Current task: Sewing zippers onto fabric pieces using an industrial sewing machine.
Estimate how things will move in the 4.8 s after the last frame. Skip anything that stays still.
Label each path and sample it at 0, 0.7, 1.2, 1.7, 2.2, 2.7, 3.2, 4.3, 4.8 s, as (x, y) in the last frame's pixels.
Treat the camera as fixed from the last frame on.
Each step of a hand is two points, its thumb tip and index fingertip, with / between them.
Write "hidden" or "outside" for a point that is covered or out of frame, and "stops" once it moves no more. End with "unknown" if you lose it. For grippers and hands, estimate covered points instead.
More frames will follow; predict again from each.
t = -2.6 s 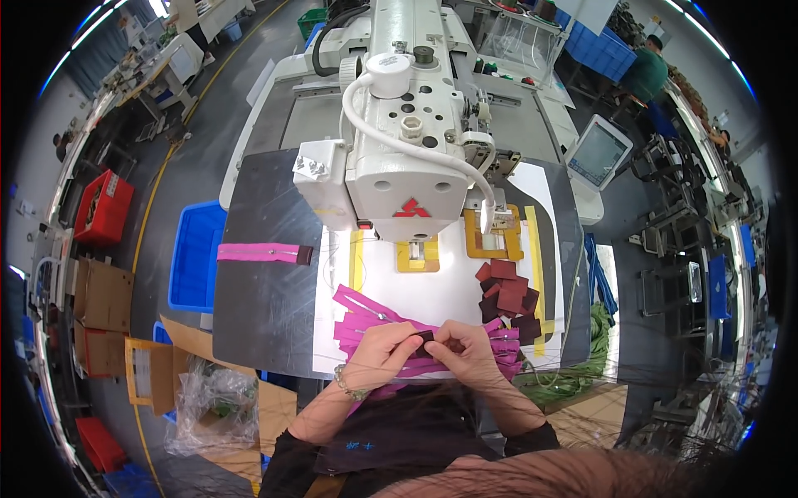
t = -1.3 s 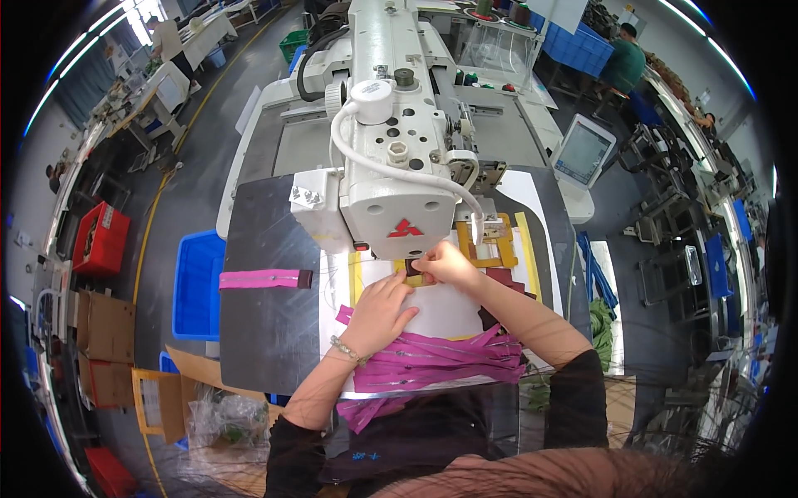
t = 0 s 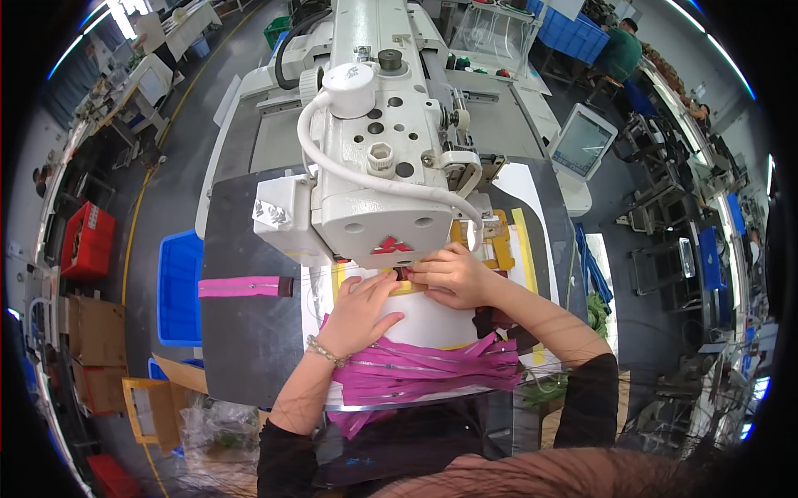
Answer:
bunch of pink zippers: (359, 421) (359, 421) (359, 421) (377, 414) (386, 408) (402, 449) (489, 330) (514, 249) (512, 243)
left hand: (401, 316)/(397, 285) (401, 314)/(402, 285) (393, 465)/(424, 451) (368, 427)/(353, 401) (373, 414)/(365, 399) (392, 447)/(395, 435) (449, 339)/(452, 330) (452, 272)/(463, 256) (461, 265)/(470, 242)
right hand: (431, 292)/(417, 283) (428, 291)/(416, 280) (428, 292)/(417, 272) (431, 316)/(418, 290) (440, 375)/(422, 353) (409, 454)/(381, 411) (529, 330)/(502, 306) (479, 267)/(480, 254) (484, 239)/(483, 234)

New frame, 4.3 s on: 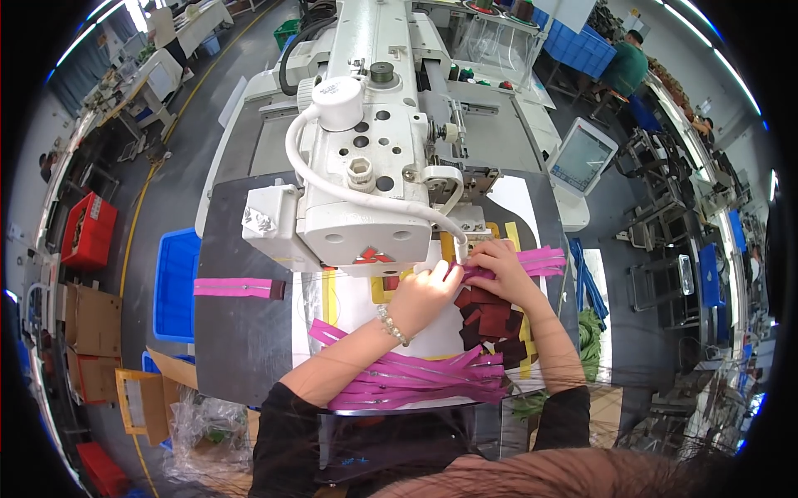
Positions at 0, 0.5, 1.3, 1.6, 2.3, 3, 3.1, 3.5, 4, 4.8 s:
bunch of pink zippers: (505, 264) (504, 257) (487, 261) (490, 258) (506, 252) (497, 235) stops
pink zipper: hidden hidden hidden hidden hidden (481, 271) (494, 275) (478, 272) (459, 274) (457, 275)
left hand: (442, 284)/(454, 268) (452, 277)/(462, 255) (406, 324)/(411, 312) (419, 320)/(424, 307) (446, 261)/(450, 254) (451, 299)/(458, 269) (457, 298)/(462, 272) (426, 288)/(433, 280) (418, 301)/(432, 280) (414, 325)/(412, 289)
right hand: (471, 280)/(472, 267) (477, 252)/(476, 247) (458, 285)/(461, 256) (465, 280)/(464, 247) (516, 260)/(513, 247) (489, 270)/(495, 262) (468, 289)/(472, 281) (485, 282)/(473, 261) (483, 271)/(471, 261) (449, 268)/(449, 256)

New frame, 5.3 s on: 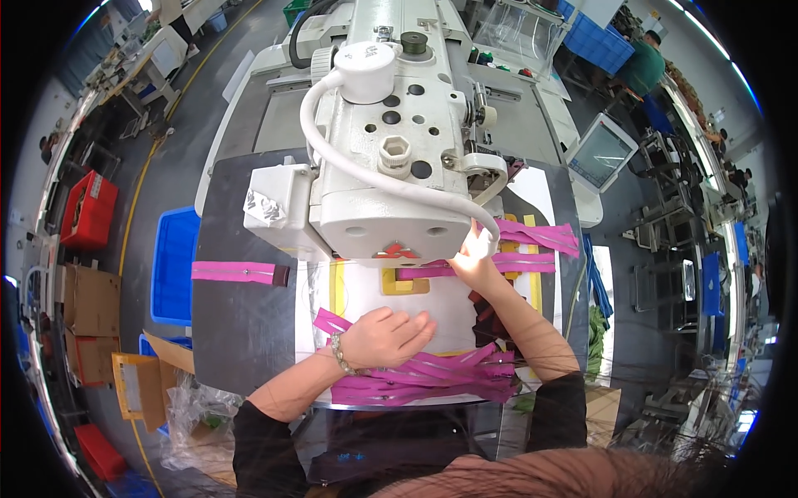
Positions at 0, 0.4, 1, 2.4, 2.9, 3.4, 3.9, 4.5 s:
pink zipper: (480, 265) (483, 264) (519, 268) hidden hidden (527, 260) (532, 262) hidden
left hand: (416, 335)/(428, 320) (418, 332)/(426, 315) stops
right hand: (433, 239)/(439, 221) (441, 284)/(437, 267) (463, 286)/(449, 279) (470, 296)/(461, 283) (462, 293)/(457, 272) (441, 300)/(422, 289) (455, 291)/(444, 279) (458, 299)/(452, 278)

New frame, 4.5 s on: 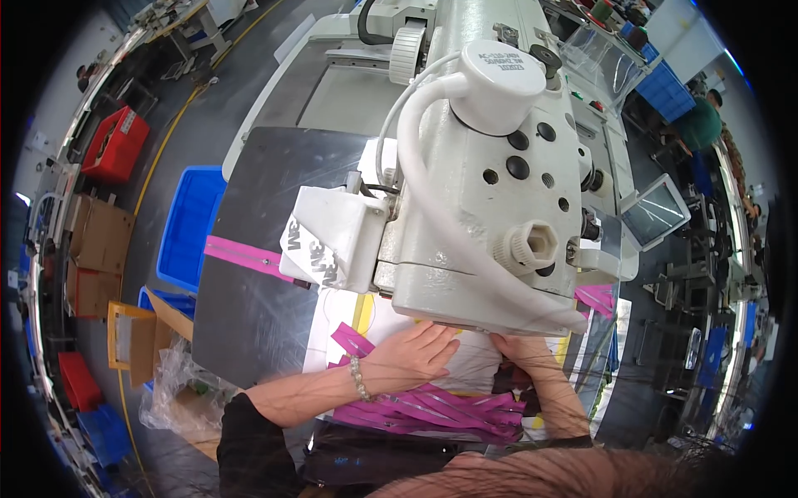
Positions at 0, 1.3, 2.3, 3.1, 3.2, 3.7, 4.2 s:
pink zipper: hidden hidden (575, 318) (571, 326) (570, 325) (546, 321) (548, 320)
left hand: (443, 374)/(452, 342) (441, 366)/(450, 338) (419, 324)/(424, 306) (416, 319)/(427, 309) (413, 320)/(429, 305) stops
right hand: (483, 334)/(482, 310) (473, 333)/(465, 317) (463, 339)/(446, 309) (460, 338)/(444, 310) (462, 339)/(448, 311) (471, 334)/(457, 315) (471, 328)/(463, 313)

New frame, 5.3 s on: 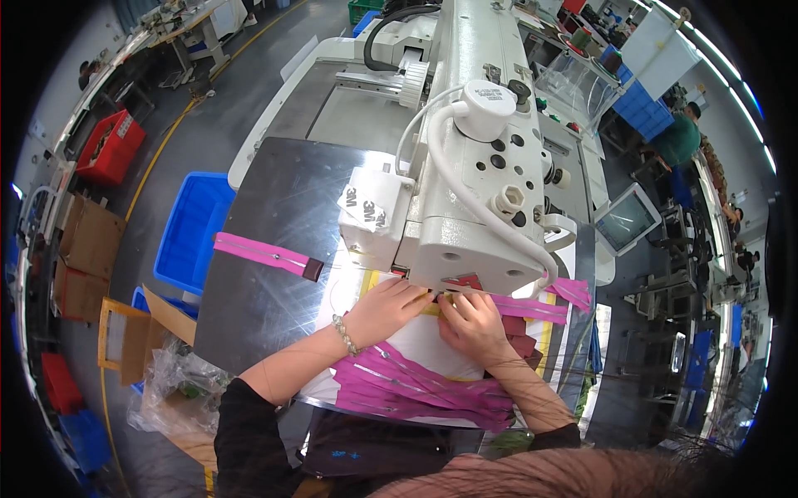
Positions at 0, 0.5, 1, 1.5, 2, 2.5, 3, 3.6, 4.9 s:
pink zipper: (510, 306) (506, 305) (508, 305) (507, 301) (505, 301) (504, 294) (528, 289) (528, 289) (508, 314)
left hand: (416, 313)/(429, 293) (411, 314)/(422, 290) (411, 309)/(425, 286) (410, 306)/(424, 283) (407, 305)/(423, 284) (395, 297)/(398, 275) (407, 288)/(417, 254) (416, 299)/(411, 271) (412, 311)/(402, 295)
right hand: (447, 318)/(445, 299) (446, 318)/(443, 298) (446, 317)/(444, 296) (443, 316)/(444, 295) (442, 316)/(441, 297) (444, 313)/(447, 303) (454, 307)/(456, 295) (452, 309)/(457, 294) (464, 311)/(467, 299)

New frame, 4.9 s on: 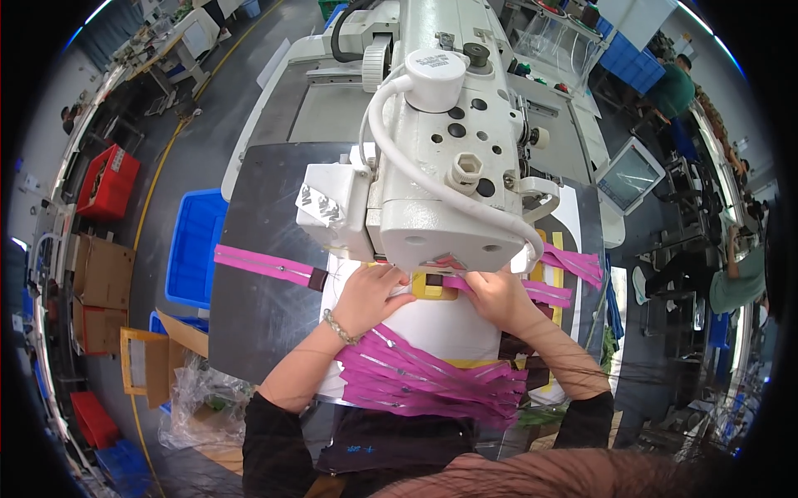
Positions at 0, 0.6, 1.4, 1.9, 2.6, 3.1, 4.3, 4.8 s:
dark red fabric patch: (434, 280) (459, 337) (413, 338) (382, 337) (411, 337) (412, 332) (328, 261) (341, 258)
pink zipper: (514, 289) (499, 350) (348, 347) (329, 375) (372, 385) (381, 386) (250, 306) (280, 243)
pink zipper with dark end tab: (269, 266) (281, 279) (321, 307) (346, 302) stops
left hand: (413, 298)/(402, 283) (426, 304)/(424, 284) (365, 289)/(379, 276) (342, 344)/(362, 311) (381, 359)/(419, 353) (392, 361)/(420, 342) (241, 274)/(272, 259) (277, 286)/(268, 264)
right hand: (468, 291)/(469, 278) (481, 377)/(495, 371) (371, 410)/(350, 369) (397, 320)/(390, 324) (416, 317)/(411, 325) (408, 313)/(402, 318) (490, 307)/(481, 301) (545, 328)/(548, 319)

